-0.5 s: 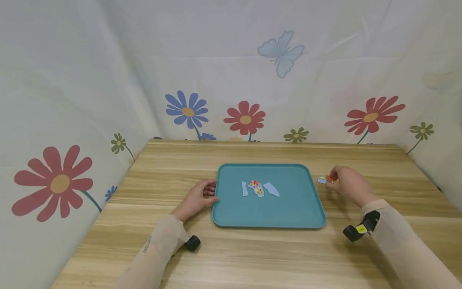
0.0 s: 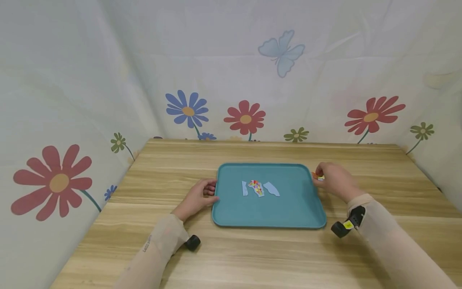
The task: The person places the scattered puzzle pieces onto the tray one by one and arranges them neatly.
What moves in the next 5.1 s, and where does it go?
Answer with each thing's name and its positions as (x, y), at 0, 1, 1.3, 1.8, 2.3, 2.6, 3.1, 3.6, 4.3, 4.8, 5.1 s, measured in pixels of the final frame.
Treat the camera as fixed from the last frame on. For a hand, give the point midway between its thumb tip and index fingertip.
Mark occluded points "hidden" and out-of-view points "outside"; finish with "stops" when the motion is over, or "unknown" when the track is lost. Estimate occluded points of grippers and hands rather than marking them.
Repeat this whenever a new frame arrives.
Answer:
small orange puzzle piece: (315, 176) (290, 184) (285, 186) (283, 189) stops
right hand: (308, 178) (284, 185) (281, 187) (277, 188) (276, 186) (280, 185) (288, 181) (300, 176) (318, 177) (329, 184) (332, 188)

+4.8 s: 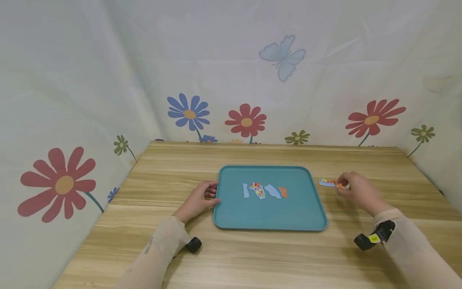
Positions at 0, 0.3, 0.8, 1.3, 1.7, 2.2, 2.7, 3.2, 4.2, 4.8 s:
light blue puzzle piece with pink spot: (346, 194) (346, 194) (346, 194) (346, 194) (347, 196) (348, 196) (351, 193) (346, 188) (316, 185) (299, 186)
right hand: (330, 186) (333, 190) (341, 195) (342, 196) (343, 197) (343, 197) (345, 196) (340, 190) (312, 187) (297, 188)

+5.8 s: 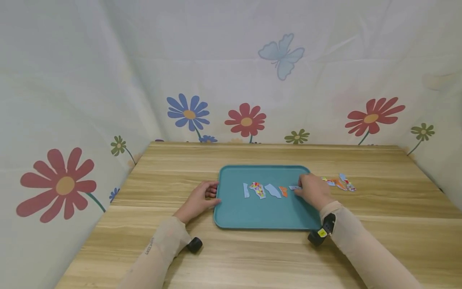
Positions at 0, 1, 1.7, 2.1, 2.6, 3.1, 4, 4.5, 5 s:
right hand: (292, 189) (298, 184) (311, 180) (316, 182) stops

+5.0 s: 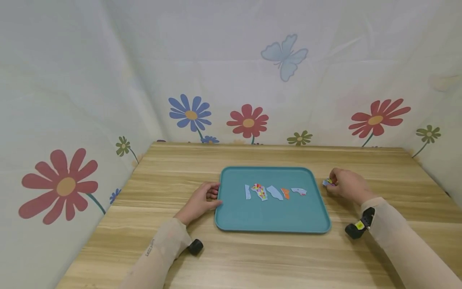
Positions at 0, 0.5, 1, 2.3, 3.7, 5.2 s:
light blue puzzle piece with yellow patch: (328, 183) (328, 183) (321, 183) (278, 203) (266, 212) (269, 213)
right hand: (322, 183) (320, 182) (313, 183) (273, 202) (261, 207) (315, 176)

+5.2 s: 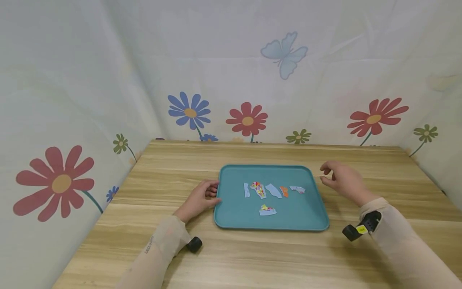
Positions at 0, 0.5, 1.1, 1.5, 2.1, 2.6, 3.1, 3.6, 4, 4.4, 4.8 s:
long orange puzzle piece: hidden hidden (340, 183) (339, 183) (339, 184) (340, 183) (339, 181) (334, 178) (327, 181) (312, 188) (302, 195)
right hand: (314, 174) (326, 180) (332, 183) (332, 184) (332, 184) (334, 185) (332, 181) (325, 180) (318, 182) (306, 188) (297, 194)

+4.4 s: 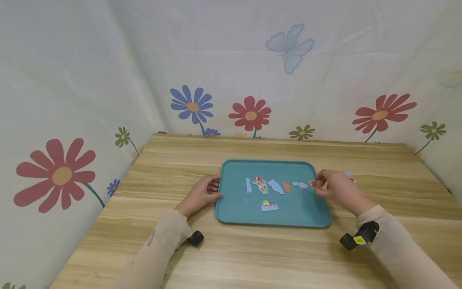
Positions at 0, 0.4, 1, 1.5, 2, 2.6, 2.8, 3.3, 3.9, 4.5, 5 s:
long orange puzzle piece: (315, 185) (305, 191) (291, 202) (287, 206) stops
right hand: (309, 185) (299, 191) (286, 201) (282, 204) (281, 204) (282, 205) (282, 204) (289, 195) (302, 182) (314, 179) (326, 179)

